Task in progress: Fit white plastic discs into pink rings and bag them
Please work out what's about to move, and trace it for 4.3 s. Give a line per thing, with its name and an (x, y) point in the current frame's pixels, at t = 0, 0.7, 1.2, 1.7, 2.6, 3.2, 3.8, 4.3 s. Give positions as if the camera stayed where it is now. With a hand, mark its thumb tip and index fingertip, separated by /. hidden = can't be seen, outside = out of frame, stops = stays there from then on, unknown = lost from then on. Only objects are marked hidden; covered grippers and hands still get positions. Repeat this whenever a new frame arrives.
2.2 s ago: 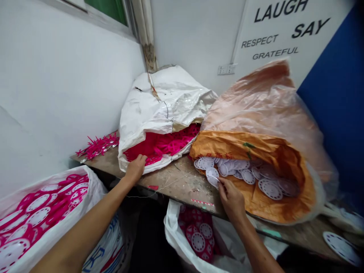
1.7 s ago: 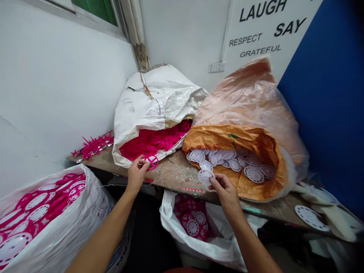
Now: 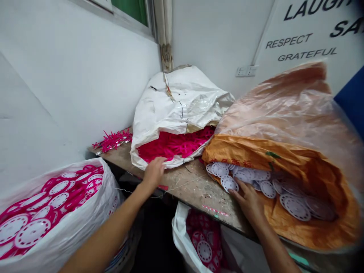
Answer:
white plastic disc: (229, 184) (238, 195) (232, 233) (229, 230) hidden hidden hidden hidden
pink plastic ring: hidden (183, 180) (225, 223) (224, 226) hidden hidden hidden hidden
white plastic disc: hidden hidden (238, 187) (238, 187) (234, 184) (228, 204) (231, 230) (227, 221)
pink plastic ring: hidden hidden hidden hidden hidden (212, 205) (225, 223) (221, 217)
left hand: (165, 167)/(168, 162) (184, 181)/(180, 175) (224, 221)/(225, 213) (227, 235)/(221, 220) (168, 160)/(171, 160) (207, 205)/(207, 201) (224, 222)/(222, 211) (224, 226)/(216, 211)
right hand: (232, 188)/(234, 178) (239, 196)/(238, 184) (236, 227)/(226, 214) (231, 235)/(227, 220) (233, 186)/(230, 183) (232, 203)/(229, 193) (233, 220)/(224, 212) (231, 216)/(224, 209)

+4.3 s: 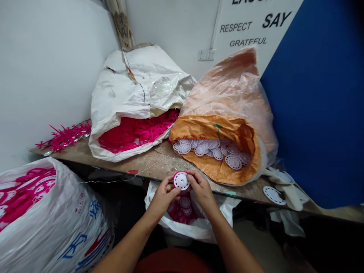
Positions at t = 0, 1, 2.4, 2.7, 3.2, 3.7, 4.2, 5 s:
white plastic disc: hidden (219, 161) (183, 183) (177, 185) hidden hidden hidden hidden
white plastic disc: hidden hidden hidden hidden hidden (218, 157) (179, 180) (180, 186)
left hand: (181, 185)/(178, 178) (120, 147)/(122, 144) (182, 186)/(180, 176) (180, 187)/(177, 179) (121, 150)/(126, 147) (125, 152)/(125, 152) (175, 176)/(177, 171) (181, 193)/(180, 181)
right hand: (188, 177)/(183, 174) (218, 166)/(219, 162) (190, 180)/(186, 175) (184, 187)/(182, 178) (209, 164)/(212, 160) (221, 159)/(220, 159) (187, 178)/(183, 172) (187, 185)/(185, 176)

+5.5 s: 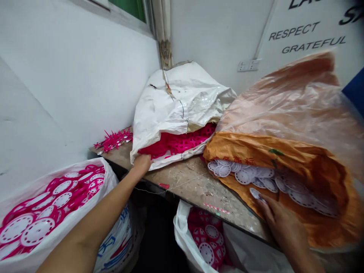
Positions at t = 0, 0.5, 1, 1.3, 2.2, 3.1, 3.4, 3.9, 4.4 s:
white plastic disc: (257, 195) (240, 198) (225, 227) (224, 223) hidden hidden hidden hidden hidden
pink plastic ring: hidden (191, 188) (223, 221) (224, 221) hidden hidden hidden hidden hidden
white plastic disc: hidden hidden hidden hidden hidden hidden (272, 185) (266, 198) (231, 226)
pink plastic ring: hidden hidden hidden hidden hidden hidden hidden (214, 196) (229, 224)
left hand: (153, 160)/(153, 161) (186, 190)/(185, 187) (224, 222)/(225, 214) (226, 230)/(219, 214) (163, 154)/(167, 152) (163, 159)/(166, 160) (161, 154)/(161, 155) (205, 197)/(207, 192) (228, 225)/(228, 213)
right hand: (257, 202)/(257, 197) (253, 205)/(250, 194) (232, 220)/(224, 214) (232, 229)/(227, 213) (265, 187)/(259, 184) (266, 190)/(266, 182) (265, 185)/(264, 179) (277, 205)/(272, 201) (249, 231)/(236, 216)

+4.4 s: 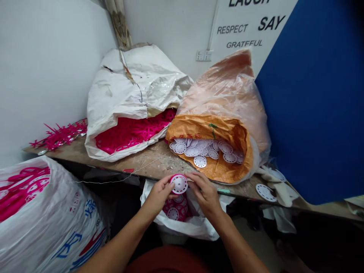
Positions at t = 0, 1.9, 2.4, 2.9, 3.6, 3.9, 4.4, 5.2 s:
white plastic disc: (200, 161) hidden (189, 162) (176, 183) (175, 188) hidden hidden hidden
pink plastic ring: hidden hidden (144, 155) (175, 180) (175, 188) hidden hidden hidden
white plastic disc: hidden hidden hidden hidden hidden (188, 156) (189, 156) (176, 178)
left hand: (177, 183)/(179, 176) (120, 154)/(122, 153) (140, 158)/(141, 159) (174, 179)/(176, 173) (172, 193)/(175, 184) (134, 155)/(138, 152) (133, 145)/(132, 140) (173, 176)/(174, 171)

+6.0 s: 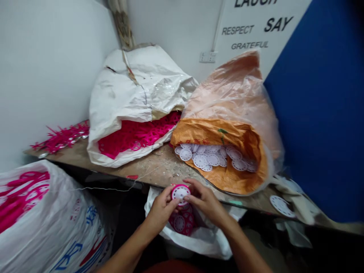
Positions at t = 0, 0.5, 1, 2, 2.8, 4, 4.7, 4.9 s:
white plastic disc: hidden (200, 160) (199, 162) (181, 195) hidden hidden hidden hidden
pink plastic ring: hidden hidden (133, 153) (181, 193) hidden hidden hidden hidden
white plastic disc: hidden hidden hidden hidden (212, 158) (183, 196) hidden hidden
left hand: (180, 199)/(181, 189) (132, 146)/(135, 140) (135, 155)/(135, 152) (182, 198)/(180, 189) (128, 143)/(130, 136) (181, 192)/(181, 184) (144, 162)/(146, 155) (138, 143)/(142, 137)
right hand: (187, 193)/(185, 181) (200, 160)/(204, 156) (199, 163)/(201, 158) (185, 199)/(182, 187) (211, 159)/(212, 156) (190, 190)/(185, 184) (196, 166)/(196, 160) (196, 166)/(195, 161)

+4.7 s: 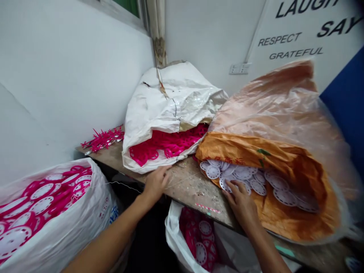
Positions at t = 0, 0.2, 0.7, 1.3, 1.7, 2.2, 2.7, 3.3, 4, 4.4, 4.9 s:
white plastic disc: (227, 184) (228, 184) (230, 185) (213, 225) (210, 221) hidden hidden hidden hidden hidden hidden
pink plastic ring: hidden hidden (172, 170) (212, 219) (209, 220) hidden hidden hidden hidden hidden hidden
white plastic disc: hidden hidden hidden hidden hidden hidden (244, 186) (217, 212) (210, 221) (198, 222) hidden
pink plastic ring: hidden hidden hidden hidden hidden hidden hidden (204, 211) (210, 218) (198, 223) hidden
left hand: (171, 174)/(173, 166) (165, 153)/(169, 147) (171, 170)/(169, 167) (212, 218)/(214, 212) (215, 228)/(209, 214) (172, 181)/(174, 171) (148, 157)/(150, 155) (201, 205)/(202, 200) (211, 227)/(207, 213) (183, 199)/(185, 185) (141, 159)/(146, 159)
right hand: (227, 188)/(226, 180) (227, 188)/(225, 181) (236, 189)/(233, 184) (220, 218)/(213, 214) (217, 224)/(213, 213) (238, 190)/(240, 184) (246, 189)/(245, 186) (225, 213)/(222, 210) (215, 224)/(212, 212) (234, 199)/(232, 192) (241, 193)/(244, 183)

